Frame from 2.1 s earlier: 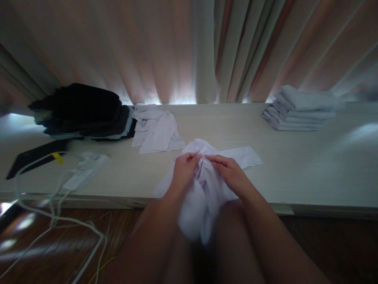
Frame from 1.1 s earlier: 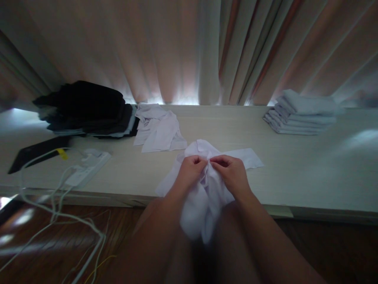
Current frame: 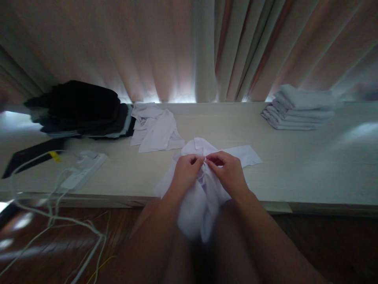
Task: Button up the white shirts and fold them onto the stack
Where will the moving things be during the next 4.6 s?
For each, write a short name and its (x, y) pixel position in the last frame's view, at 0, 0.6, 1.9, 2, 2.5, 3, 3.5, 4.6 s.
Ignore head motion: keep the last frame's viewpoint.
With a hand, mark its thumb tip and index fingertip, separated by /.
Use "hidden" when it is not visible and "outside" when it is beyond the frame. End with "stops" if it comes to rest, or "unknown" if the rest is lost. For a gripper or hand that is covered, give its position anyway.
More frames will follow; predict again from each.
left hand: (204, 157)/(205, 166) (203, 158)/(204, 165) (209, 158)/(210, 164) (210, 159)/(211, 164) (207, 166)/(208, 167) (213, 164)/(210, 169) (214, 162)/(209, 165) (210, 159)/(207, 161)
right hand: (208, 161)/(206, 160) (207, 160)/(205, 157) (212, 159)/(211, 158) (212, 159)/(211, 158) (210, 160)/(208, 156) (211, 162)/(212, 160) (214, 159)/(213, 158) (211, 158)/(212, 166)

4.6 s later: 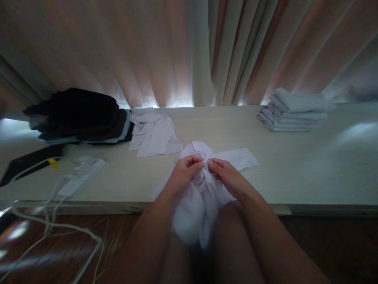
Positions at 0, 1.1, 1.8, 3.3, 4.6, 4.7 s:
left hand: (206, 163)/(204, 165) (203, 162)/(201, 164) (203, 161)/(202, 164) (194, 156)/(193, 159) (168, 161)/(168, 165) (173, 161)/(173, 168)
right hand: (207, 162)/(209, 169) (203, 167)/(202, 171) (202, 169)/(200, 169) (205, 174)/(210, 179) (231, 174)/(236, 179) (235, 173)/(235, 178)

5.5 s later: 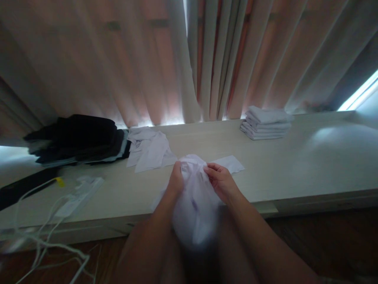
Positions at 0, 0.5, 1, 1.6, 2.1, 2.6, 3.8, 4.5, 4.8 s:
right hand: (205, 169)/(204, 167) (205, 166)/(204, 165) (200, 170)/(200, 168) (201, 171)/(200, 168) (204, 173)/(199, 169) (204, 176)/(202, 174) (199, 174)/(198, 173) (200, 172)/(201, 171) (201, 172)/(201, 170)

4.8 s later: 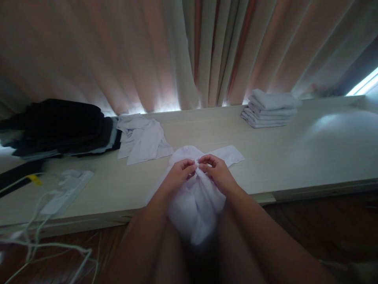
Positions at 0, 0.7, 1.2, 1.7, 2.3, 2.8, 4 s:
left hand: (198, 167)/(197, 170) (197, 165)/(196, 170) (198, 166)/(196, 174) (185, 179)/(185, 177) (165, 161)/(167, 165) (175, 162)/(180, 168) (200, 163)/(198, 169)
right hand: (198, 166)/(199, 162) (199, 171)/(205, 167) (201, 174)/(213, 170) (209, 163)/(219, 162) (215, 183)/(214, 183) (214, 161)/(210, 163) (202, 163)/(207, 160)

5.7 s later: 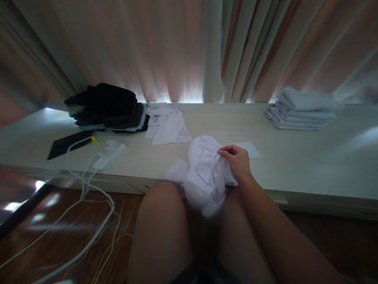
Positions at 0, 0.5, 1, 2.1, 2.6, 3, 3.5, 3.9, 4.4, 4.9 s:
white button-up shirt: (207, 173) (206, 173) (206, 171) hidden hidden (209, 168) (211, 172) (212, 170) stops

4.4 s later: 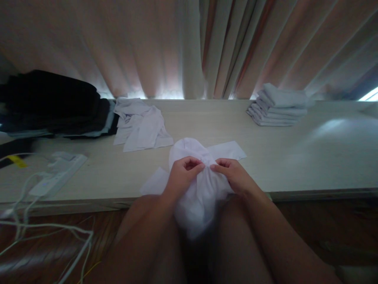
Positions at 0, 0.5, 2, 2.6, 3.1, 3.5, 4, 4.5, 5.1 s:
left hand: (205, 166)/(202, 166) (208, 170)/(204, 167) (214, 177)/(212, 182) (209, 174)/(208, 175) (210, 175)/(210, 177) (209, 173)/(209, 176) (213, 178)/(212, 176) (211, 179)/(211, 180) (211, 178)/(210, 180)
right hand: (211, 166)/(211, 170) (210, 170)/(208, 169) (220, 177)/(214, 176) (213, 175)/(210, 174) (211, 174)/(208, 173) (211, 174)/(209, 173) (213, 174)/(212, 174) stops

